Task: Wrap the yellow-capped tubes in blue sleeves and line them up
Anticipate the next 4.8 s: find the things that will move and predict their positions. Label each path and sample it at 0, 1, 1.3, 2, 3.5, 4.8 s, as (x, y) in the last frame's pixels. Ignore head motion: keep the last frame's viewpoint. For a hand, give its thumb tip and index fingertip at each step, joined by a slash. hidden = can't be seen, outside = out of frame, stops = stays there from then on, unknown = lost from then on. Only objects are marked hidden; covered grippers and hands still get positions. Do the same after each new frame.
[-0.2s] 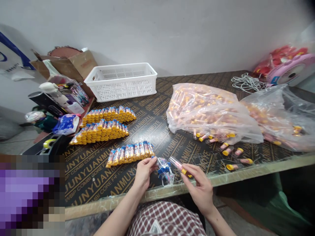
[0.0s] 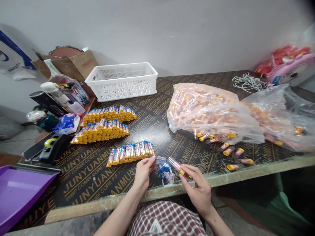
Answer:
yellow-capped tube: (177, 166) (169, 178) (169, 178) (136, 163) hidden (100, 161)
yellow-capped tube: hidden (192, 174) (192, 174) (192, 174) (196, 166) (167, 172)
blue and clear sleeve: (159, 161) (168, 174) (168, 173) (136, 159) hidden (101, 158)
left hand: (156, 157)/(156, 160) (172, 174)/(172, 173) (172, 174)/(172, 173) (144, 159)/(141, 159) (166, 172)/(160, 173) (162, 160)/(161, 157)
right hand: (184, 176)/(180, 168) (175, 187)/(170, 162) (175, 188)/(171, 163) (177, 175)/(183, 152) (195, 171)/(188, 159) (176, 179)/(168, 169)

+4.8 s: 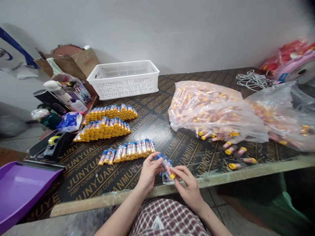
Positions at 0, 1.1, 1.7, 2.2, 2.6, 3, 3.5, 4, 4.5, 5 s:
yellow-capped tube: (168, 170) (169, 177) (111, 158) (103, 158) stops
yellow-capped tube: (231, 150) (231, 150) (222, 151) (217, 152) (215, 152) (197, 154) (194, 153) (200, 157) (183, 161) (171, 168)
yellow-capped tube: (227, 145) (227, 145) hidden hidden hidden (200, 157) (198, 158) (197, 159) stops
yellow-capped tube: (242, 151) (242, 151) hidden hidden hidden (200, 162) (202, 157) stops
yellow-capped tube: (235, 167) (235, 167) (235, 167) (235, 167) (235, 167) (207, 173) stops
blue and clear sleeve: (164, 164) (167, 173) (112, 155) (104, 156) stops
left hand: (164, 158)/(163, 155) (172, 171)/(172, 172) (113, 153)/(109, 157) unknown
right hand: (177, 178)/(170, 168) (173, 187)/(173, 159) (230, 152)/(232, 149) (225, 142)/(235, 143) (210, 146)/(215, 146) (191, 157)/(194, 153) (187, 157)/(187, 150) (195, 162)/(189, 155) (187, 173)/(184, 163) (178, 176)/(172, 165)

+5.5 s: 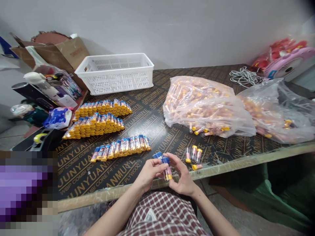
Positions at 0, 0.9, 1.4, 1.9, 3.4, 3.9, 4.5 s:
yellow-capped tube: (167, 170) (155, 157) (134, 138) hidden hidden hidden hidden
yellow-capped tube: (188, 155) (188, 155) (179, 160) (178, 158) (172, 160) (161, 164) (165, 170)
blue and clear sleeve: (166, 165) (155, 154) (133, 136) hidden hidden hidden hidden
blue and clear sleeve: hidden hidden hidden hidden (156, 156) (158, 159) (164, 166)
left hand: (168, 165)/(169, 166) (158, 154)/(155, 154) (140, 137)/(134, 133) (159, 163)/(157, 161) (152, 151)/(152, 155) (155, 153)/(155, 153) (167, 166)/(168, 166)
right hand: (171, 179)/(167, 155) (170, 167)/(175, 144) (178, 154)/(179, 150) (173, 157)/(175, 152) (178, 168)/(174, 160) (171, 171)/(164, 164) (169, 178)/(167, 156)

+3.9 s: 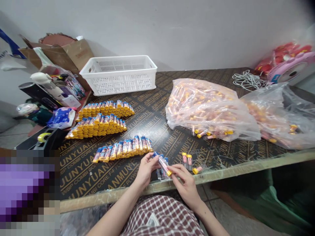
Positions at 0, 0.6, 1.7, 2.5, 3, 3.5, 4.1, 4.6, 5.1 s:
yellow-capped tube: (165, 167) (169, 173) (128, 142) hidden hidden hidden hidden hidden hidden
yellow-capped tube: (185, 159) (185, 159) hidden (184, 154) (185, 154) (175, 162) (164, 166) (165, 169) (167, 171)
blue and clear sleeve: (161, 161) (168, 169) (128, 141) hidden hidden hidden hidden hidden hidden
blue and clear sleeve: hidden hidden hidden hidden (161, 159) (158, 159) (160, 162) (161, 163) (166, 167)
left hand: (159, 155)/(158, 156) (170, 170)/(171, 170) (136, 140)/(130, 138) (160, 165)/(160, 167) (162, 164)/(158, 165) (157, 156)/(155, 157) (154, 154)/(154, 157) (163, 162)/(163, 161) (171, 173)/(172, 172)
right hand: (174, 175)/(167, 167) (172, 182)/(170, 159) (177, 169)/(180, 151) (181, 155)/(180, 150) (184, 155)/(183, 150) (181, 169)/(178, 163) (172, 176)/(167, 167) (173, 177)/(171, 157) (173, 180)/(169, 156)

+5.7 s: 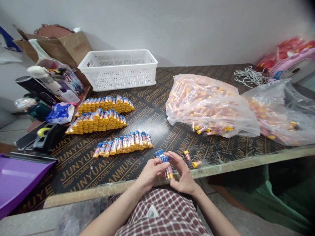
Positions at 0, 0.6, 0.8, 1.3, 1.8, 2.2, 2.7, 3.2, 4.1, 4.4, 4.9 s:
yellow-capped tube: (168, 168) (167, 168) (166, 168) (124, 140) hidden hidden hidden hidden hidden hidden hidden
yellow-capped tube: (188, 157) (188, 157) (188, 157) (188, 157) (188, 157) (189, 158) (190, 151) (178, 157) (166, 164) (169, 169) (169, 169)
blue and clear sleeve: (167, 165) (166, 164) (165, 164) (124, 138) hidden hidden hidden hidden hidden hidden hidden
blue and clear sleeve: hidden hidden hidden hidden hidden hidden (160, 154) (160, 154) (163, 158) (167, 164) (168, 165)
left hand: (170, 164)/(172, 163) (169, 163)/(170, 164) (167, 163)/(169, 164) (134, 140)/(128, 136) (143, 142)/(141, 145) (159, 160)/(159, 162) (159, 159)/(157, 160) (157, 150)/(156, 152) (165, 158)/(166, 155) (172, 167)/(172, 164) (172, 167)/(172, 165)
right hand: (172, 178)/(170, 153) (171, 177)/(171, 152) (170, 177)/(169, 152) (174, 164)/(183, 143) (186, 154)/(189, 142) (186, 151)/(189, 146) (185, 151)/(185, 142) (181, 165)/(179, 158) (173, 171)/(171, 154) (173, 178)/(169, 154) (173, 177)/(171, 154)

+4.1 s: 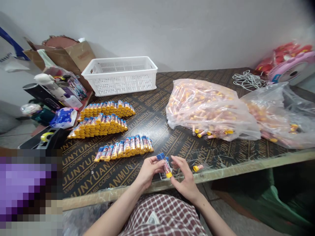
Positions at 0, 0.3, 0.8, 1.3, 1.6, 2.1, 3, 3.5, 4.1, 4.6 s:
yellow-capped tube: (166, 168) (169, 173) (170, 173) (117, 144) hidden hidden hidden hidden hidden hidden
yellow-capped tube: (198, 168) (198, 168) (198, 168) (198, 168) (197, 168) (197, 168) (177, 158) (169, 160) (165, 167) (168, 171)
blue and clear sleeve: (163, 162) (168, 168) (169, 169) (118, 143) hidden hidden hidden hidden hidden hidden
blue and clear sleeve: hidden hidden hidden hidden hidden hidden (158, 155) (158, 154) (163, 161) (167, 167)
left hand: (166, 161)/(166, 159) (172, 171)/(173, 168) (173, 171)/(173, 169) (131, 143)/(123, 140) (124, 138)/(118, 138) (161, 164)/(160, 165) (160, 155)/(157, 154) (154, 151)/(154, 155) (166, 161)/(167, 158) (172, 170)/(172, 167)
right hand: (174, 175)/(171, 157) (174, 183)/(170, 157) (174, 182)/(172, 157) (189, 161)/(189, 151) (190, 163)/(190, 156) (195, 169)/(192, 165) (182, 165)/(180, 159) (177, 169)/(174, 163) (172, 174)/(170, 155) (173, 181)/(170, 157)

